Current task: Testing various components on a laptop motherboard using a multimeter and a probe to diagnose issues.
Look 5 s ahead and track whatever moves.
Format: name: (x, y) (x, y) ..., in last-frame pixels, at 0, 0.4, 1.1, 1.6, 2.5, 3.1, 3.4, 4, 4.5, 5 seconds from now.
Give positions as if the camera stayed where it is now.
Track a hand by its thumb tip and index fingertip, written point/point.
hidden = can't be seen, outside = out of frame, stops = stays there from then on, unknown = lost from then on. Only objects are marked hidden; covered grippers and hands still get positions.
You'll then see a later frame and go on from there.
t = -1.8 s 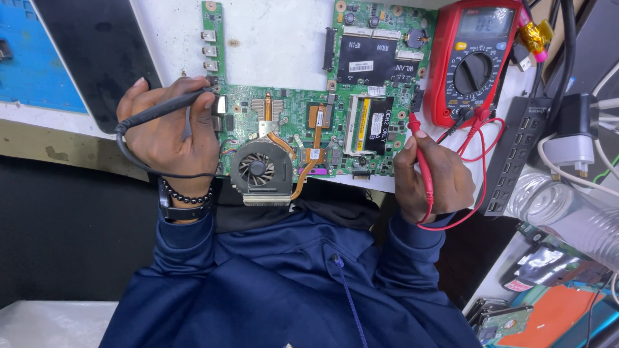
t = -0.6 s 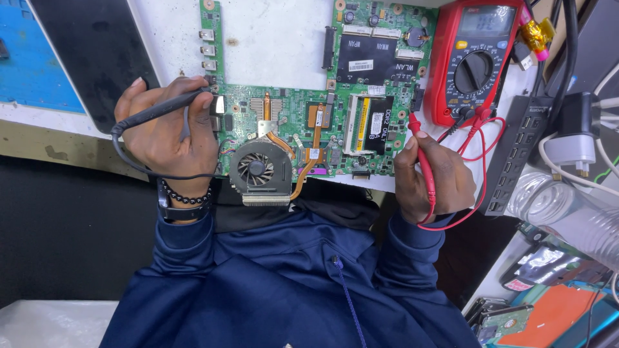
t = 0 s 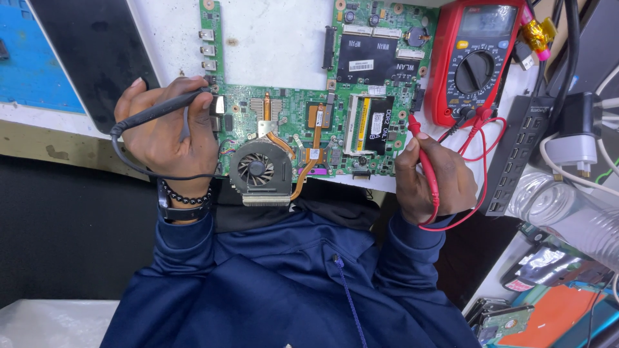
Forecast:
right hand: (417, 138)/(419, 137) (422, 135)/(425, 130) stops

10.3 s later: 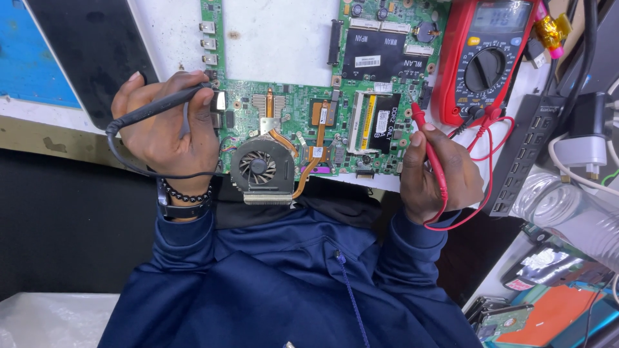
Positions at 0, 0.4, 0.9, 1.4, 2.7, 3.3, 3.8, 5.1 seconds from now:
right hand: (422, 134)/(430, 130) (422, 134)/(429, 131) (427, 134)/(435, 131) (430, 131)/(438, 126) stops

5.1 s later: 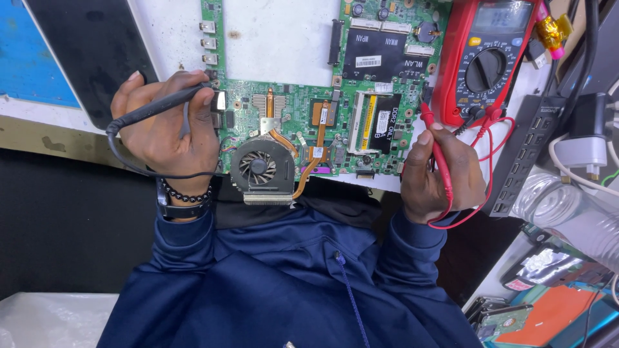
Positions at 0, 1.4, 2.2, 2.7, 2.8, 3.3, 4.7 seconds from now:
red multimeter probe: (437, 149) (437, 149) (438, 149) (438, 149) (438, 149) (437, 150) (481, 108)
right hand: (432, 133)/(439, 129) (431, 133)/(439, 130) (432, 134)/(437, 130) (431, 133)/(438, 130) (432, 134)/(438, 131) (432, 135)/(437, 132) (473, 98)/(473, 92)

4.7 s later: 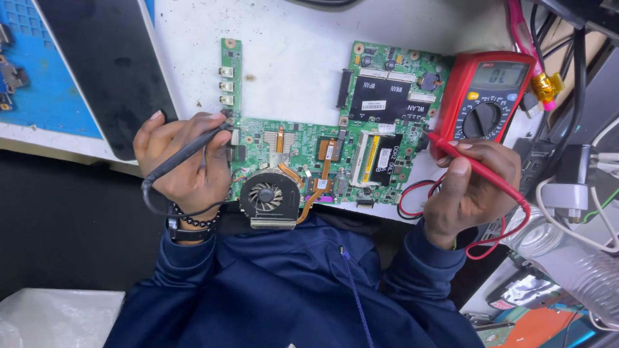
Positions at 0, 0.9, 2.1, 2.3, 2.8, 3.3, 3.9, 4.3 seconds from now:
red multimeter probe: (474, 166) (464, 173) (460, 161) (469, 167) (468, 166) (467, 158) (460, 160) (462, 161)
right hand: (467, 159)/(468, 149) (454, 163)/(465, 164) (483, 181)/(476, 161) (497, 184)/(487, 168) (488, 180)/(479, 163) (484, 164)/(483, 160) (480, 161)/(472, 160) (480, 162)/(472, 161)

